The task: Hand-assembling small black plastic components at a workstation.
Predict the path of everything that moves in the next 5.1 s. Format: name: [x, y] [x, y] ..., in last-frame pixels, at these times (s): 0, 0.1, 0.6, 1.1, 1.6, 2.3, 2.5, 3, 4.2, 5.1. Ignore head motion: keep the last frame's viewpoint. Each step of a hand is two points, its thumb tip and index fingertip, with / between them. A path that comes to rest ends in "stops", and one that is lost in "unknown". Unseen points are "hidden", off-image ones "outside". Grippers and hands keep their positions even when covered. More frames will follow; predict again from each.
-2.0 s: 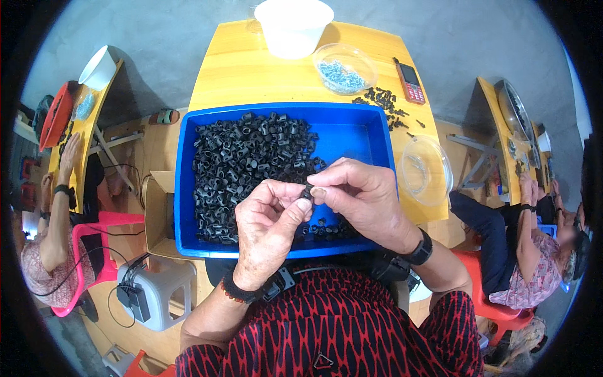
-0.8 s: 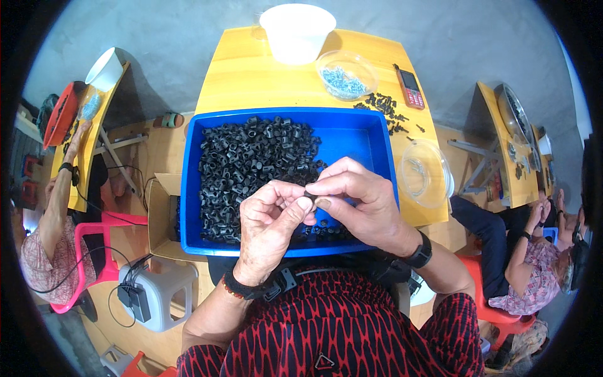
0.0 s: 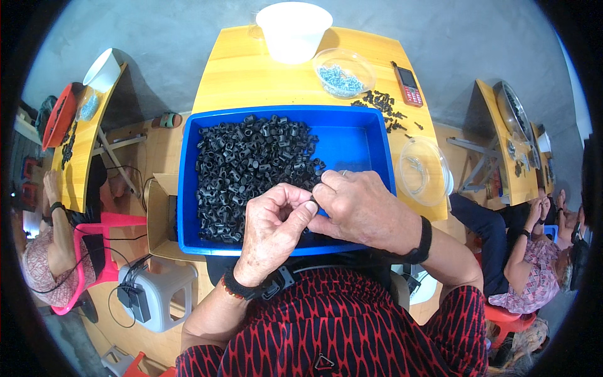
black plastic housing: [313, 200] [313, 198] [310, 203] [242, 178] [130, 222] hidden hidden hidden hidden hidden
black plastic housing: hidden hidden hidden hidden hidden hidden [307, 220] [311, 202] [313, 198] [321, 201]
small metal spring: hidden hidden hidden hidden hidden hidden hidden hidden [406, 172] [371, 179]
left hand: [312, 203]/[311, 202] [312, 202]/[311, 202] [312, 207]/[311, 209] [235, 186]/[244, 183] [128, 227]/[129, 218] [251, 226]/[248, 209] [306, 230]/[298, 211] [311, 199]/[303, 193] [318, 203]/[310, 193] [323, 206]/[320, 195]
right hand: [315, 219]/[329, 203] [315, 218]/[330, 201] [309, 220]/[325, 208] [325, 188]/[328, 180] [325, 199]/[325, 193] [310, 224]/[315, 219] [319, 229]/[327, 221] [425, 164]/[424, 158] [412, 171]/[404, 164] [380, 179]/[371, 169]

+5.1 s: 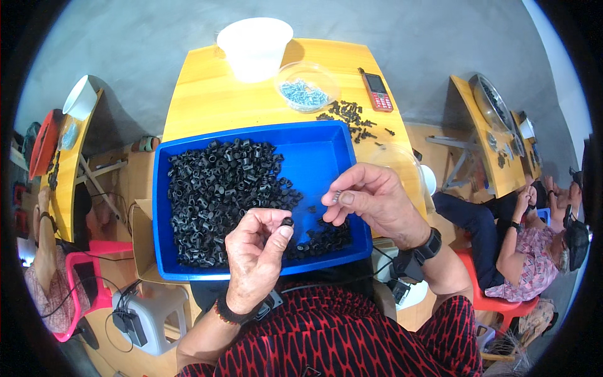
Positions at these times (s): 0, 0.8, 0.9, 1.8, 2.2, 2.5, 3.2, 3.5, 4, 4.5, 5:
black plastic housing: [287, 222] [294, 226] [293, 227] [217, 201] [237, 206] [256, 211] [270, 221] [271, 221] stops
small metal spring: [335, 197] [297, 221] [297, 221] hidden hidden hidden hidden hidden hidden hidden hidden
left hand: [290, 228]/[286, 216] [293, 234]/[291, 223] [293, 234]/[290, 223] [219, 206]/[212, 193] [241, 211]/[235, 199] [259, 216]/[253, 201] [271, 226]/[266, 217] [271, 226]/[268, 218] [273, 227]/[271, 221] [272, 226]/[274, 225] [274, 226]/[273, 232]
right hand: [345, 195]/[335, 186] [303, 224]/[299, 217] [303, 225]/[300, 218] [307, 206]/[299, 201] [291, 232]/[284, 229] [291, 225]/[280, 224] [282, 218]/[272, 210] [283, 220]/[275, 212] [289, 224]/[272, 218] [276, 243]/[284, 225] [279, 241]/[279, 212]

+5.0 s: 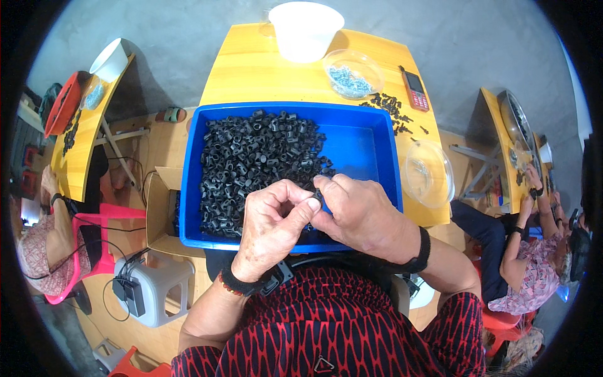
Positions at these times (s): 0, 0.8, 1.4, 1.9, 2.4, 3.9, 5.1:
black plastic housing: [317, 196] [252, 170] [146, 212] hidden hidden hidden hidden
black plastic housing: hidden hidden hidden hidden hidden [355, 224] [319, 243]
left hand: [315, 201]/[313, 207] [251, 182]/[247, 172] [146, 214]/[150, 211] [164, 205]/[164, 206] [168, 199]/[164, 197] [309, 247]/[310, 235] [316, 246]/[316, 237]
right hand: [316, 217]/[321, 187] [332, 188]/[327, 181] [318, 206]/[317, 195] [310, 207]/[312, 196] [331, 205]/[332, 195] [363, 228]/[363, 221] [423, 175]/[424, 174]

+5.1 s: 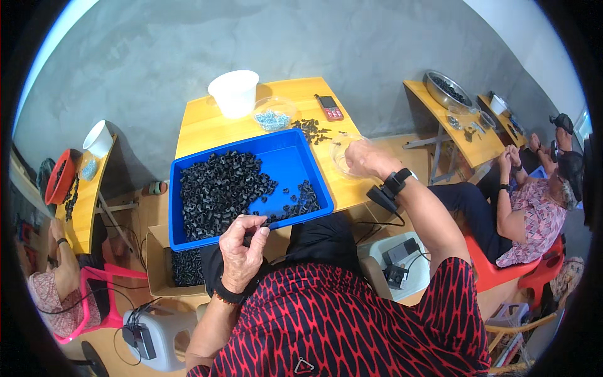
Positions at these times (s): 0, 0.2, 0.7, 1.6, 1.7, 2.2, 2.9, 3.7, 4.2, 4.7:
black plastic housing: [266, 223] [268, 219] [258, 216] [257, 223] [259, 223] [262, 225] [262, 224] [218, 210] stops
small metal spring: hidden hidden [337, 158] [271, 215] [271, 217] hidden hidden hidden hidden hidden
left hand: [265, 227]/[262, 219] [266, 224]/[264, 217] [259, 222]/[256, 214] [258, 228]/[255, 219] [257, 229]/[257, 219] [260, 229]/[260, 221] [259, 229]/[259, 223] [218, 213]/[215, 207] stops
right hand: [354, 163]/[356, 162] [352, 163]/[354, 162] [344, 153]/[337, 150] [279, 214]/[274, 208] [278, 217]/[274, 211] [273, 222]/[262, 218] [271, 223]/[266, 217] [282, 188]/[278, 185] [284, 187]/[283, 185] [283, 194]/[282, 189]

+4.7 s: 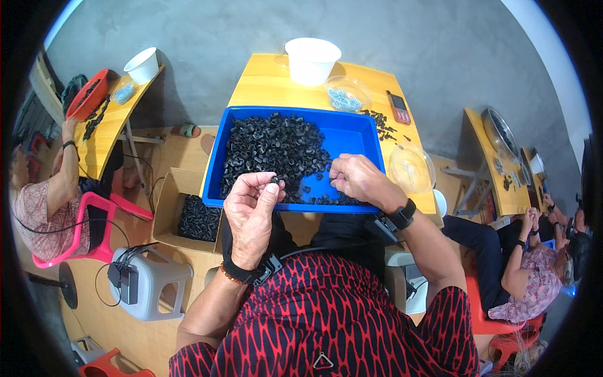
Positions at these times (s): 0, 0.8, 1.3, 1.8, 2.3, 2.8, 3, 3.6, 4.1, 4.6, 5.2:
black plastic housing: [275, 180] [304, 195] [305, 195] [306, 197] [305, 197] [306, 197] [307, 199] [307, 202] [311, 207] [176, 165] hidden
left hand: [275, 184]/[272, 176] [300, 200]/[301, 192] [302, 202]/[301, 194] [305, 203]/[304, 194] [303, 203]/[304, 195] [300, 203]/[302, 199] [301, 203]/[304, 197] [305, 207]/[306, 211] [312, 213]/[311, 213] [179, 168]/[183, 167] [164, 186]/[163, 187]
right hand: [336, 182]/[336, 176] [314, 194]/[313, 187] [314, 196]/[315, 188] [317, 202]/[321, 197] [317, 205]/[324, 202] [315, 209]/[319, 195] [308, 220]/[307, 196] [309, 218]/[305, 190] [314, 223]/[310, 196] [344, 162]/[345, 154] [327, 173]/[322, 166]

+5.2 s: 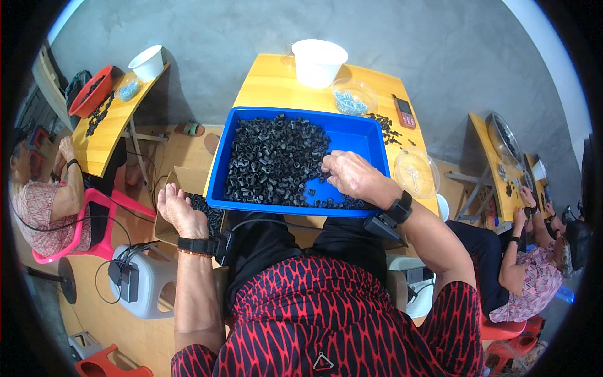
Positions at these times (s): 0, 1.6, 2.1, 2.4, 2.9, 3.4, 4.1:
black plastic housing: hidden [302, 208] [303, 202] [308, 205] [311, 206] [312, 207] [319, 213]
small metal spring: hidden hidden hidden [395, 181] [351, 197] [345, 205] [329, 211]
left hand: [167, 185]/[166, 187] [302, 214]/[303, 201] [304, 208]/[304, 194] [308, 211]/[308, 198] [311, 212]/[313, 199] [311, 213]/[311, 201] [319, 220]/[317, 208]
right hand: [331, 176]/[327, 169] [412, 184]/[413, 185] [402, 173]/[401, 176] [405, 174]/[396, 174] [361, 194]/[352, 191] [352, 201]/[342, 196] [335, 214]/[334, 196]

